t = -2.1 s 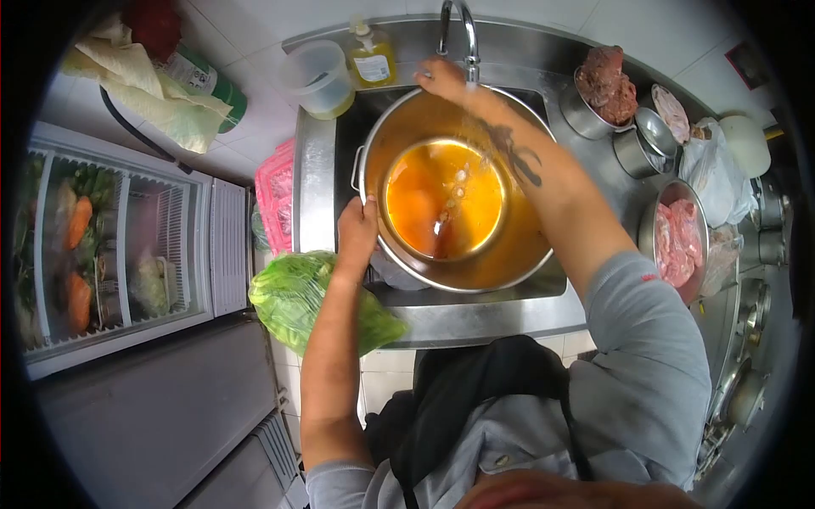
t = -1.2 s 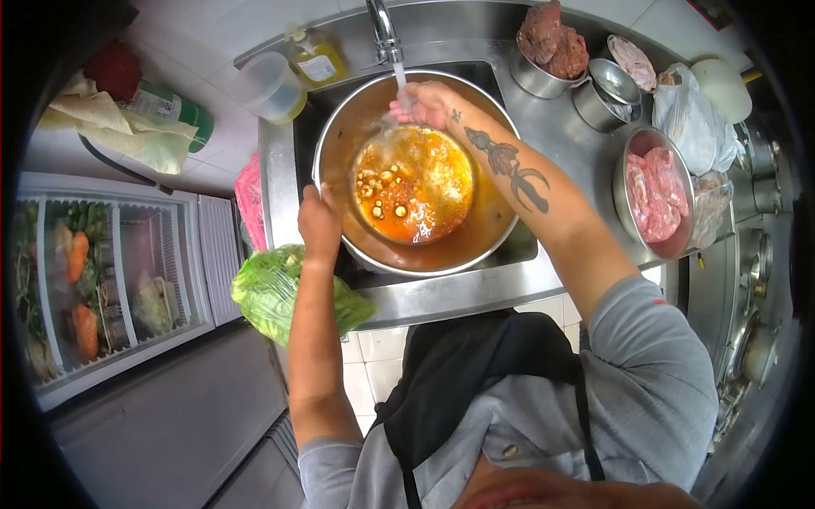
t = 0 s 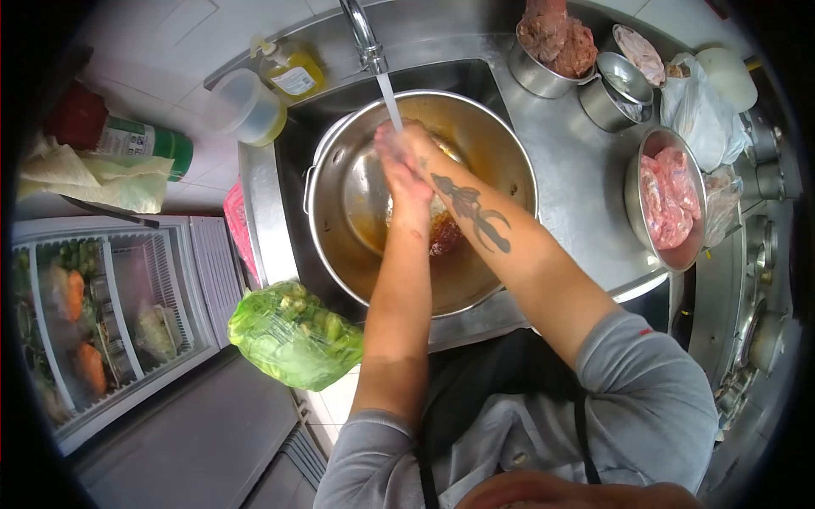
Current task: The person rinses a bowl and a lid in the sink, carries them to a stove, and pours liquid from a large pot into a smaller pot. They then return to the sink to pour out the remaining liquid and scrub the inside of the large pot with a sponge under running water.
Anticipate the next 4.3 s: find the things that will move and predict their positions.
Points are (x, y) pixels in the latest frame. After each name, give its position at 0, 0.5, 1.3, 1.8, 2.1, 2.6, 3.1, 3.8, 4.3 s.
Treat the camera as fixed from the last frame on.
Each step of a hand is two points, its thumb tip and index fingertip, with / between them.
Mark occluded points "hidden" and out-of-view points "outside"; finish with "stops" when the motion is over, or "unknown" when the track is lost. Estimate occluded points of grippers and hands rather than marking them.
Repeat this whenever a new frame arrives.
large steel pot: (423, 204) (423, 204) (423, 204) (423, 204) (423, 204) (422, 203) (417, 185) (413, 197) (424, 208)
left hand: (375, 142)/(404, 129) (382, 141)/(402, 128) (390, 138)/(396, 137) (449, 153)/(426, 131) (517, 186)/(520, 178) (348, 131)/(337, 117) (319, 132)/(309, 124) (314, 148)/(304, 154) (333, 150)/(323, 152)
right hand: (382, 125)/(375, 130) (395, 130)/(395, 134) (387, 263)/(379, 254) (380, 126)/(378, 134) (392, 146)/(390, 138) (389, 109)/(378, 121) (389, 93)/(377, 97) (371, 113)/(370, 121) (448, 162)/(451, 155)

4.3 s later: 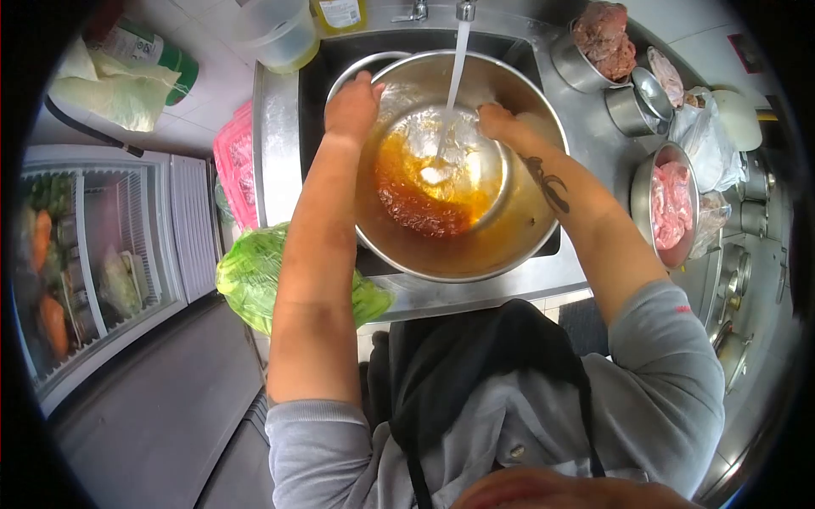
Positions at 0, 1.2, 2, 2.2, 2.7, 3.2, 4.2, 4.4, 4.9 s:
left hand: (380, 86)/(364, 87) (385, 98)/(385, 85) (381, 95)/(381, 97) (342, 92)/(337, 92) (332, 129)/(335, 135) (339, 135)/(319, 135) (459, 72)/(465, 75) (460, 84)/(448, 80) (352, 130)/(338, 128)
right hand: (479, 126)/(481, 121) (579, 118)/(580, 102) (425, 68)/(418, 72) (456, 61)/(442, 68) (346, 153)/(343, 160) (467, 240)/(479, 236) (428, 94)/(419, 103) (415, 81)/(406, 91) (570, 163)/(572, 152)

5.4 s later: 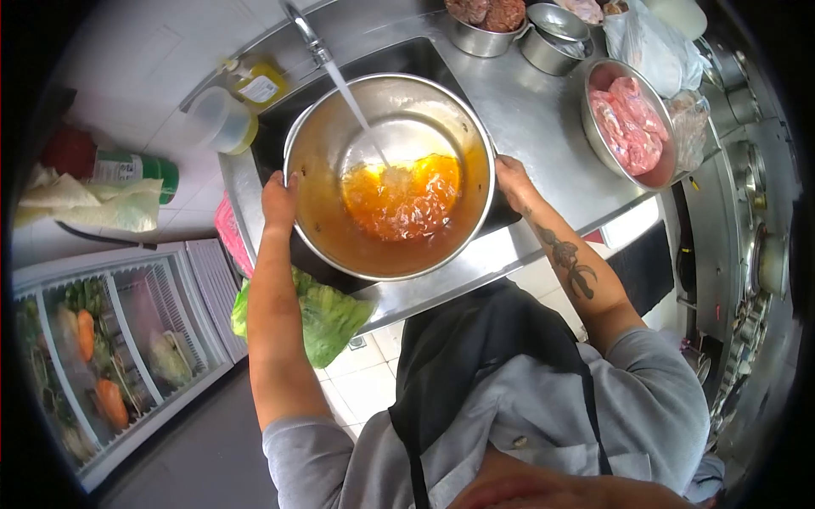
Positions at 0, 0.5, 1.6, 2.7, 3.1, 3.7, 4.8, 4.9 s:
large steel pot: (390, 177) (379, 177) (385, 178) (396, 149) (393, 154) (387, 141) (345, 164) (339, 169)
left hand: (294, 173)/(285, 178) (287, 193)/(278, 197) (294, 185)/(286, 190) (363, 226)/(364, 225) (373, 208)/(376, 202) (400, 194)/(403, 188) (274, 185)/(277, 202) (253, 189)/(255, 207)
right hand: (488, 157)/(484, 163) (473, 125)/(469, 133) (471, 118)/(473, 129) (341, 154)/(322, 147) (307, 177)/(286, 169) (209, 218)/(215, 200) (468, 27)/(418, 40) (481, 47)/(446, 62)

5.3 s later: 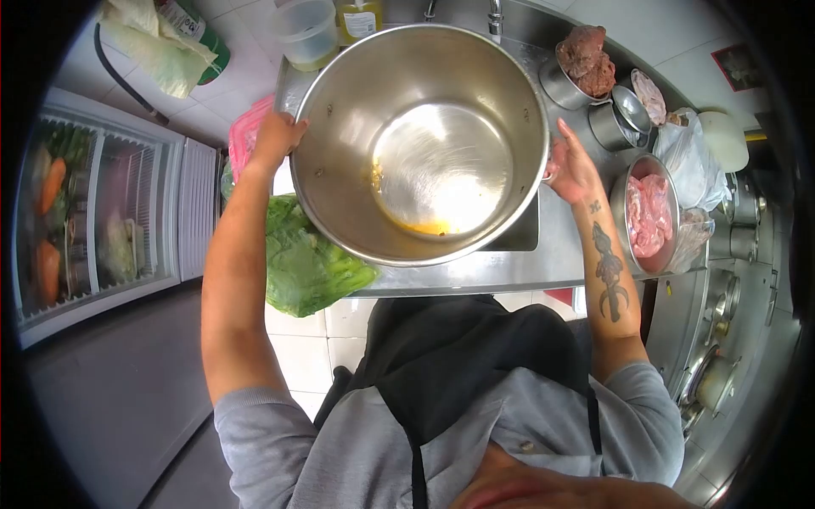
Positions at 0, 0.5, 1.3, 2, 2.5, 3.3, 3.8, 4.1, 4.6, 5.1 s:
large steel pot: (419, 145) (417, 151) (424, 158) (424, 160) (424, 160) (417, 162) stops
blue sponge: hidden hidden hidden (305, 9) (425, 94) (326, 158) (330, 129) (368, 228) (432, 240) (493, 144)
left hand: (308, 121)/(292, 134) (324, 133)/(314, 140) (309, 30)/(299, 33) (318, 9)/(305, 3) (423, 90)/(414, 80) (380, 228)/(363, 207) (356, 230)/(320, 216) (357, 221)/(324, 210) stops
right hand: (562, 120)/(540, 136) (531, 119)/(507, 143) (483, 114)/(482, 114) (468, 86)/(463, 83) (448, 86)/(430, 99) (326, 140)/(325, 152) (329, 116)/(327, 128) (372, 230)/(378, 237) (441, 239)/(446, 236) (491, 144)/(483, 130)

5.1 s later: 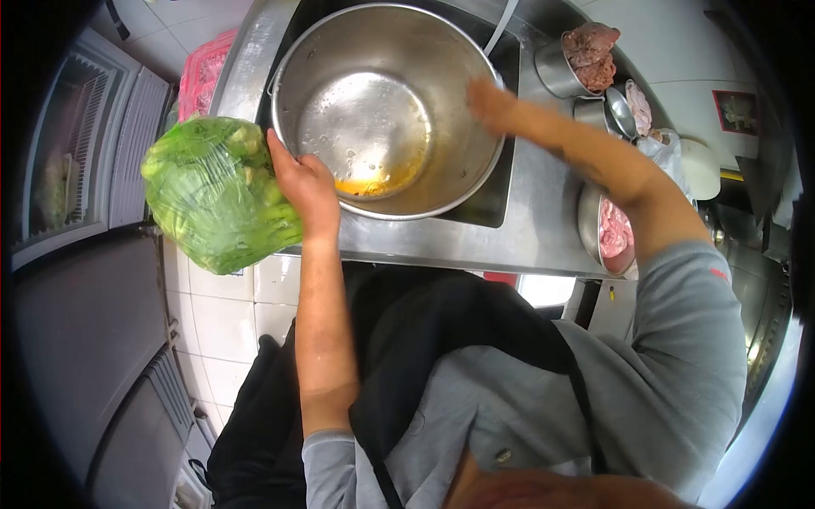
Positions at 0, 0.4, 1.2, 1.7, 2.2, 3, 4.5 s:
blue sponge: (476, 107) (475, 110) (478, 120) (468, 154) (436, 168) hidden (305, 70)
right hand: (475, 106)/(468, 90) (471, 86)/(464, 75) (473, 160)/(458, 152) (468, 176)/(458, 172) (429, 165)/(420, 158) (448, 65)/(443, 57) (304, 65)/(303, 64)

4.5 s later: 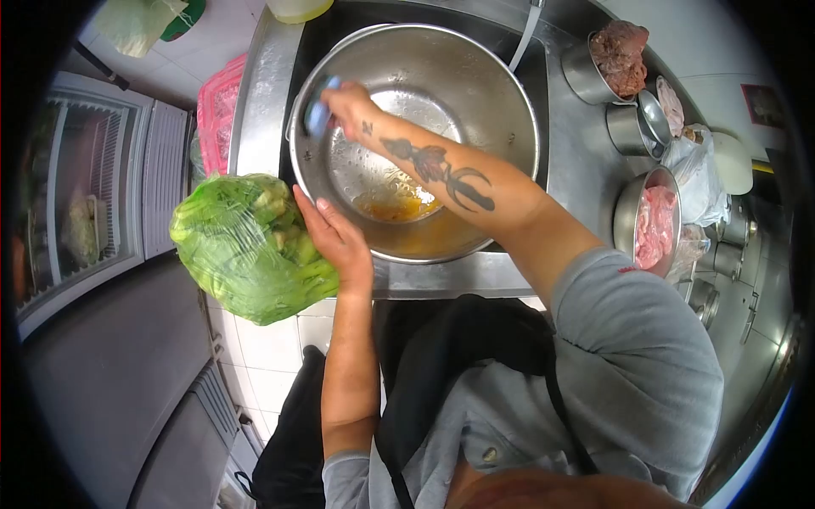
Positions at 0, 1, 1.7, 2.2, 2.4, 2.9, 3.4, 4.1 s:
large steel pot: (415, 144) (402, 138) (397, 138) (404, 139) (412, 144) (414, 142) (402, 141) (392, 139)
blue sponge: (321, 109) (352, 185) (404, 105) (426, 211) (454, 200) (432, 221) (408, 209) (412, 107)
right hand: (319, 105)/(317, 103) (364, 178)/(356, 173) (406, 117)/(405, 115) (417, 205)/(406, 204) (441, 202)/(442, 201) (409, 206)/(407, 206) (410, 199)/(407, 193) (414, 121)/(406, 114)

